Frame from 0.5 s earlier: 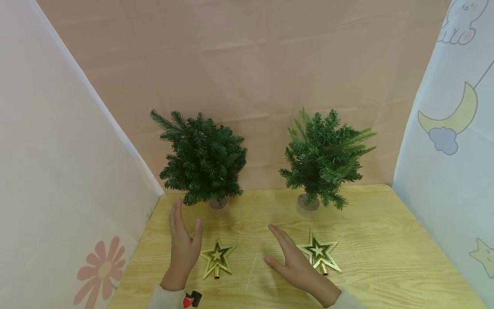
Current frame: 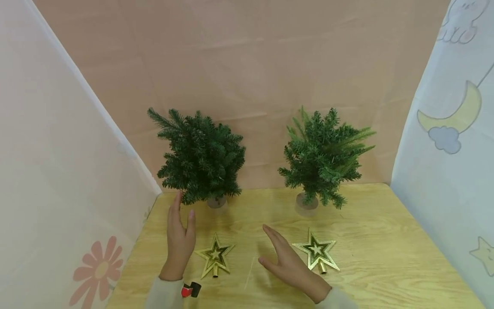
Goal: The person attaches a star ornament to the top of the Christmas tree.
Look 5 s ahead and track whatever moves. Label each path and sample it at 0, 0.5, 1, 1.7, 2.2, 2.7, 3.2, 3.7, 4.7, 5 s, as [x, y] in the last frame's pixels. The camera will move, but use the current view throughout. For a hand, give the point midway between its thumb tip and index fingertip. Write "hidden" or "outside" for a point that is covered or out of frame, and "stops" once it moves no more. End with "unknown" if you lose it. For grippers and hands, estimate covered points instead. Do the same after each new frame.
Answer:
gold star tree topper: [215, 254] [215, 254] [215, 254] [215, 254] [215, 254] [215, 254] [217, 255] [219, 256] [225, 250] [225, 250]
right hand: [263, 245] [256, 246] [245, 248] [231, 256] [231, 258] [230, 258] [232, 259] [232, 263] [235, 253] [234, 254]

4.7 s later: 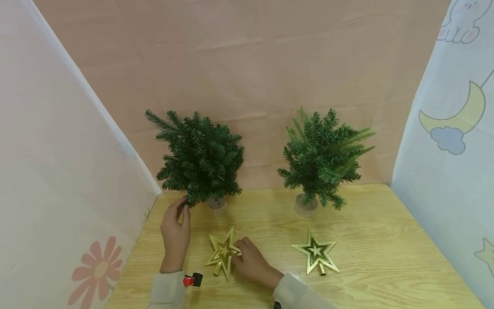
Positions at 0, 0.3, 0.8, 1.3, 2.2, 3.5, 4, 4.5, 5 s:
gold star tree topper: [224, 251] [224, 251] [225, 249] [225, 248] [227, 246] [232, 228] [233, 220] [232, 215] [233, 207]
right hand: [234, 254] [233, 255] [234, 254] [234, 252] [237, 248] [244, 231] [248, 223] [247, 216] [249, 208]

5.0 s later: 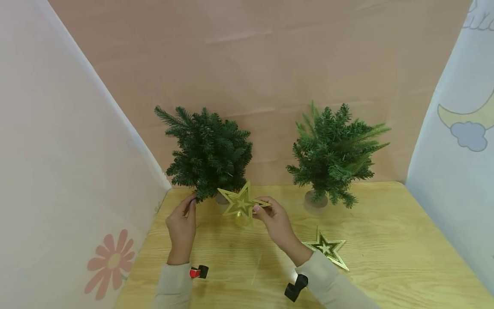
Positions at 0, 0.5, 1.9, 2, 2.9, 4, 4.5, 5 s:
gold star tree topper: [241, 203] [241, 199] [241, 179] [241, 178] [238, 161] [239, 145] [235, 132] [227, 129]
right hand: [258, 205] [258, 200] [258, 182] [259, 181] [259, 165] [259, 151] [254, 138] [247, 133]

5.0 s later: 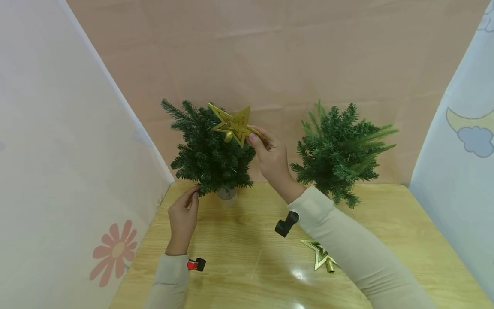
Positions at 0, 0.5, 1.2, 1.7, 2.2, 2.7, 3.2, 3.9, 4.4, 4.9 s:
gold star tree topper: [234, 125] [231, 116] [215, 99] [214, 99] [211, 103] [210, 105] [209, 107] stops
right hand: [253, 130] [250, 121] [234, 105] [231, 102] [229, 106] [228, 107] [228, 107] [225, 108] [224, 103] [224, 100]

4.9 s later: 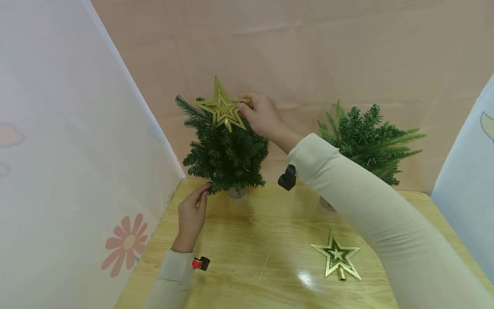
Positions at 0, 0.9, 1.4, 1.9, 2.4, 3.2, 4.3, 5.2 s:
right hand: [238, 98] [240, 96] [237, 106] [232, 111] [233, 111] stops

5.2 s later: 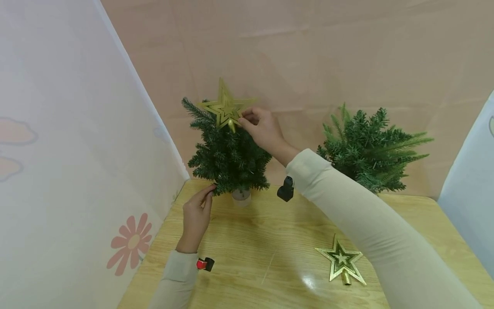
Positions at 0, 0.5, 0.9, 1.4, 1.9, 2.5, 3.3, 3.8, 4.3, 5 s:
left hand: [216, 191] [216, 190] [216, 190] [216, 191] [216, 191] [216, 191] [216, 192] [217, 190] [216, 189] [249, 201]
right hand: [241, 116] [243, 114] [243, 115] [245, 116] [245, 115] [247, 118] [248, 118] [251, 117] [264, 146] [302, 217]

